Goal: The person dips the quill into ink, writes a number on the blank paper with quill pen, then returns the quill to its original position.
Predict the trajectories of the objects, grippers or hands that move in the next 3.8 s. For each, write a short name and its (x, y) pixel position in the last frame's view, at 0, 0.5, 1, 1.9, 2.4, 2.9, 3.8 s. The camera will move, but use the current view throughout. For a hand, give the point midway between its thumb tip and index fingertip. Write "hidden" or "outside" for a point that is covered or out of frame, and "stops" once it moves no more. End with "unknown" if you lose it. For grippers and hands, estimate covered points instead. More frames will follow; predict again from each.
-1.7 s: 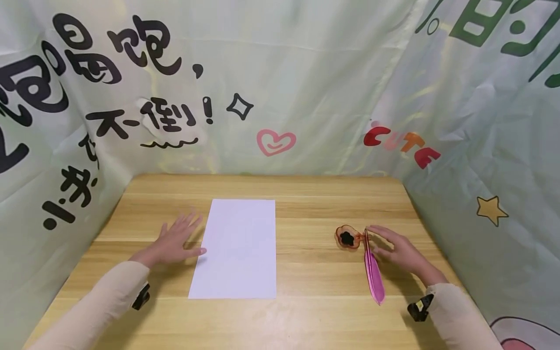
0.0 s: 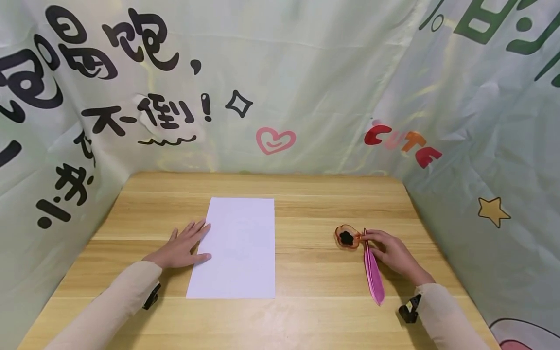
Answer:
pink feather quill pen: (372, 268) (371, 269) (371, 270) (386, 245) (403, 224) (408, 226) (385, 226)
right hand: (372, 246) (372, 246) (371, 246) (380, 230) (382, 222) (383, 221) (367, 233)

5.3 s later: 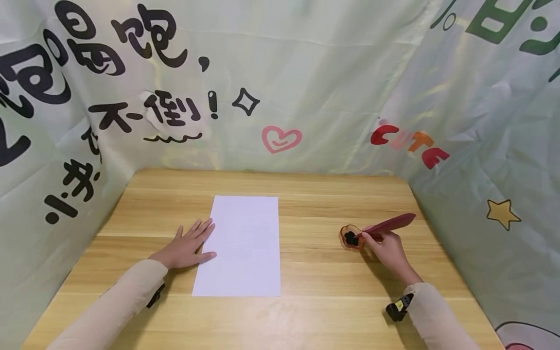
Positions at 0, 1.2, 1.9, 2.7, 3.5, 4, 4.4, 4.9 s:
pink feather quill pen: (385, 227) (379, 215) (328, 214) (294, 212) (286, 208) (285, 211) (279, 214) (269, 226)
right hand: (370, 236) (356, 215) (309, 215) (280, 215) (274, 213) (274, 215) (269, 218) (258, 231)

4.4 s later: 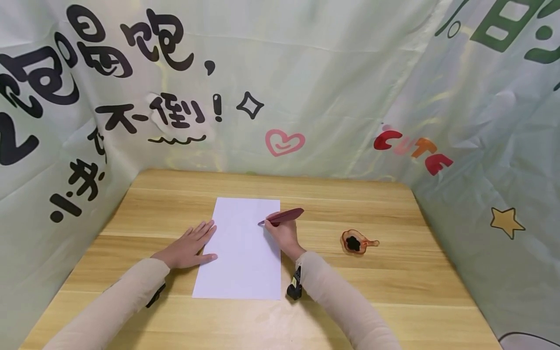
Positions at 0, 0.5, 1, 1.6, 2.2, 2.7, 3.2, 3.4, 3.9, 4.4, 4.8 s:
pink feather quill pen: (281, 217) (271, 229) (281, 240) (299, 231) (273, 231) (270, 232) (284, 221) (290, 217) (315, 208) (351, 207) (375, 211)
right hand: (271, 221) (259, 234) (266, 249) (285, 237) (260, 237) (258, 239) (269, 224) (275, 219) (300, 208) (337, 204) (362, 206)

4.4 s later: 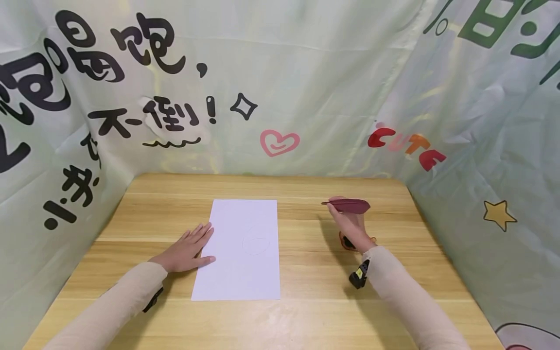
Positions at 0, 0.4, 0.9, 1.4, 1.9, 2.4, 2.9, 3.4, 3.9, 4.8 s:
pink feather quill pen: (347, 205) (370, 209) (390, 216) (395, 229) (392, 243) (374, 260) (368, 256) (373, 262) (378, 266) hidden
right hand: (333, 202) (357, 204) (374, 211) (379, 224) (382, 235) (381, 240) (383, 238) (380, 239) (377, 243) unknown

